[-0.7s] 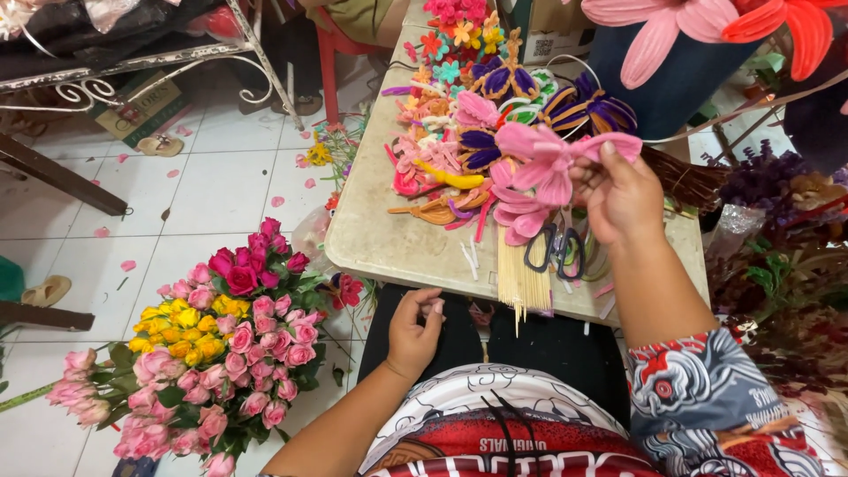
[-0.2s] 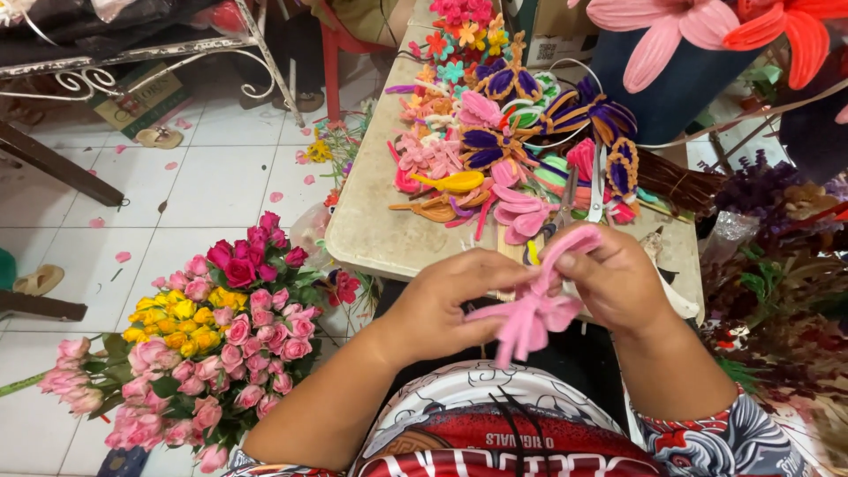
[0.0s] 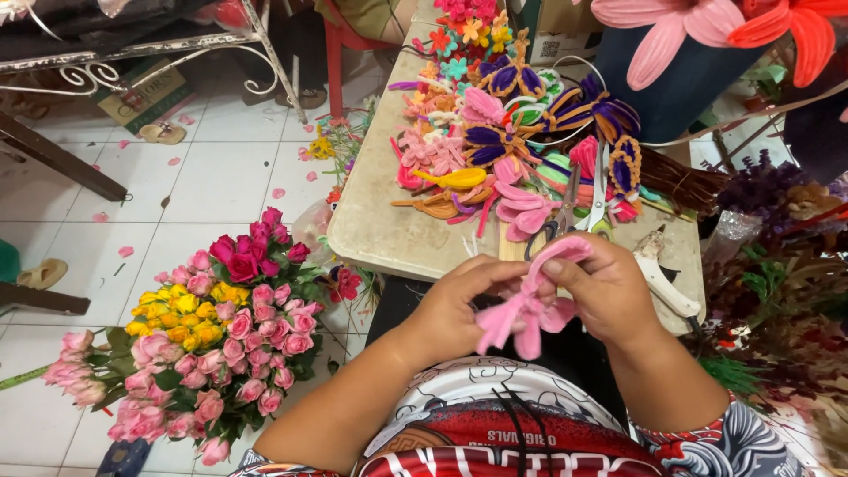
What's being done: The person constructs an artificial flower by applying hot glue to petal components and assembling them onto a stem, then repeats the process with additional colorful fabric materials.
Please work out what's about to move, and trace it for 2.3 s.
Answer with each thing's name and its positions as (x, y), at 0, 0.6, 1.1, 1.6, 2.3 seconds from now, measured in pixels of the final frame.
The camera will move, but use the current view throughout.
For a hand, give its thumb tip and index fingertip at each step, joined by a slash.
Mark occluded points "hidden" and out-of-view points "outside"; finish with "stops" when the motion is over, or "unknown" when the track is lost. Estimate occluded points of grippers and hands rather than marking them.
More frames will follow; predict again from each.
pink pipe-cleaner petal bunch: (530, 305) (503, 307) (508, 302) (462, 247) (523, 299)
short yellow pipe-cleaner piece: (530, 266) (514, 314) (500, 355) (527, 295) (603, 257)
left hand: (527, 321)/(529, 261) (528, 328)/(516, 288) (526, 292)/(534, 262) (451, 242)/(453, 221) (524, 302)/(534, 261)
right hand: (550, 261)/(542, 261) (528, 298)/(523, 261) (536, 287)/(539, 267) (532, 305)/(532, 302) (530, 335)/(540, 259)

